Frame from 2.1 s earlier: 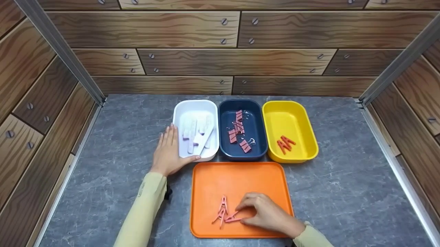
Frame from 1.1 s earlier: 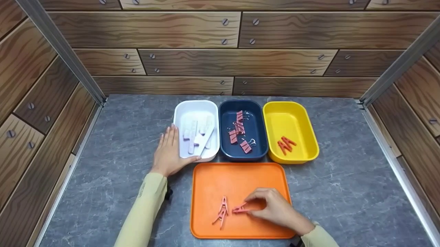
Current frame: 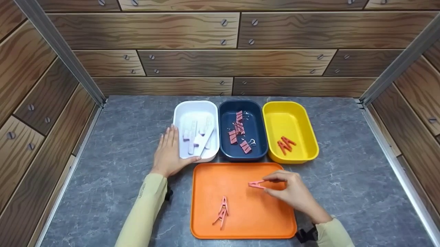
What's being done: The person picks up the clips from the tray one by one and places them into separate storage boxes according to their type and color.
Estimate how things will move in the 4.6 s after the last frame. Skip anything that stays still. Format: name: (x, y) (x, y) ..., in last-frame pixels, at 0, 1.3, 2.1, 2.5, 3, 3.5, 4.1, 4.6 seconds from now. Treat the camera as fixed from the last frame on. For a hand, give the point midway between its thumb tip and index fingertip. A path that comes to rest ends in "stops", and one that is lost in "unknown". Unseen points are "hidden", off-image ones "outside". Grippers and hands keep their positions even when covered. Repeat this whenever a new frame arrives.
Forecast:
red plastic clothespin: (256, 185) (279, 162) (294, 141) (293, 133) (286, 125) (278, 132) stops
right hand: (268, 186) (289, 165) (304, 147) (304, 138) (297, 129) stops

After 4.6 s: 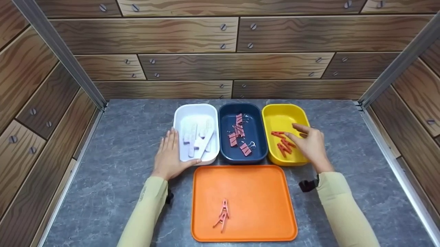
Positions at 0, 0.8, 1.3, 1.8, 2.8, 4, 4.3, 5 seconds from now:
red plastic clothespin: (225, 207) (225, 207) (225, 207) (225, 207) (225, 207) (224, 204) (223, 203) (222, 197)
right hand: (293, 131) (290, 136) (281, 142) (270, 153) (246, 179) (233, 204) (232, 201) (229, 198)

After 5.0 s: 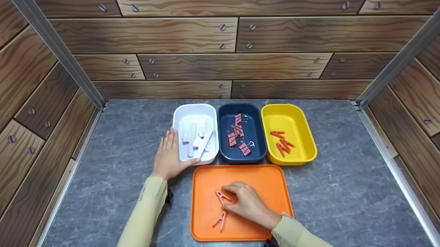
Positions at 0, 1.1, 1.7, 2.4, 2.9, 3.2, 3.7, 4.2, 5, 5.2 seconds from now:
red plastic clothespin: (221, 196) (221, 195) (227, 191) (235, 182) (244, 174) (248, 170) (257, 163) (271, 153) (286, 143) (288, 140)
right hand: (228, 197) (232, 196) (239, 192) (246, 184) (254, 178) (259, 173) (268, 168) (281, 159) (295, 150) (298, 147)

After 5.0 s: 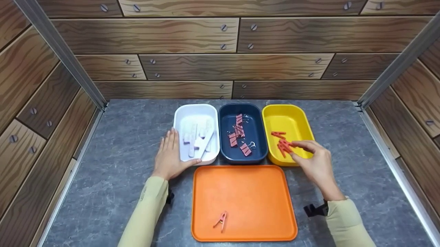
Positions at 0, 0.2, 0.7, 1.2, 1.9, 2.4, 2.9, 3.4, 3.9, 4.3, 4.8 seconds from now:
red plastic clothespin: (287, 143) (289, 141) (294, 134) (293, 124) (286, 115) (281, 125) stops
right hand: (296, 150) (300, 148) (304, 141) (302, 130) (295, 120) (295, 121) (294, 117) (291, 116) (286, 121) (282, 129) (273, 142)

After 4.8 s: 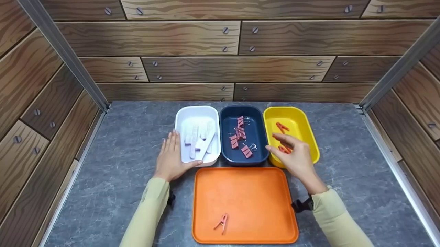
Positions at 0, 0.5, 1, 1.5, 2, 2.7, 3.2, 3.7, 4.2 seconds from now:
right hand: (274, 144) (263, 156) (254, 166) (247, 177) (241, 187) (236, 200) (231, 212) (230, 220) (229, 223)

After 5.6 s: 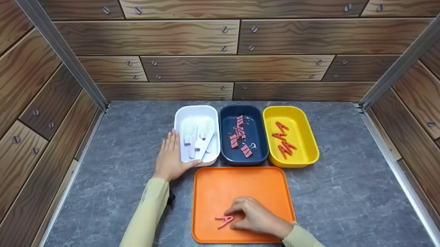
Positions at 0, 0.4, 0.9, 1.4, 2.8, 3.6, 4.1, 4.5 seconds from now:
red plastic clothespin: (225, 220) (225, 222) (226, 223) (227, 222) (242, 199) (254, 182) (260, 177) (267, 170)
right hand: (232, 221) (231, 222) (233, 223) (234, 221) (247, 200) (259, 184) (265, 179) (272, 173)

